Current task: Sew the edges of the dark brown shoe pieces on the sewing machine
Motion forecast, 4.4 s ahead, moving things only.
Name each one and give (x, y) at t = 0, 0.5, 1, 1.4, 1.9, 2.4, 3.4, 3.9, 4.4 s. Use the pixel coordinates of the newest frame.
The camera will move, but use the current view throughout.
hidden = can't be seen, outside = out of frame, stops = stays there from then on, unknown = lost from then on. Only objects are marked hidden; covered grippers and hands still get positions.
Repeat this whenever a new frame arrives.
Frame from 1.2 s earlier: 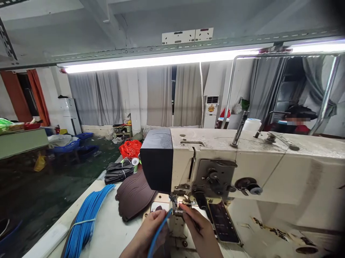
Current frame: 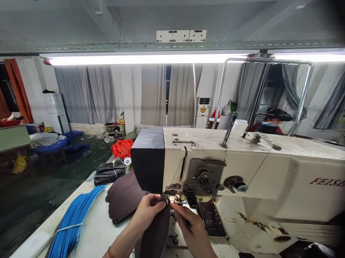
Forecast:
dark brown shoe piece with blue edge: (156, 231) (155, 230) (156, 223) (158, 216) (165, 220) (163, 209) (149, 225) (162, 224) (159, 224)

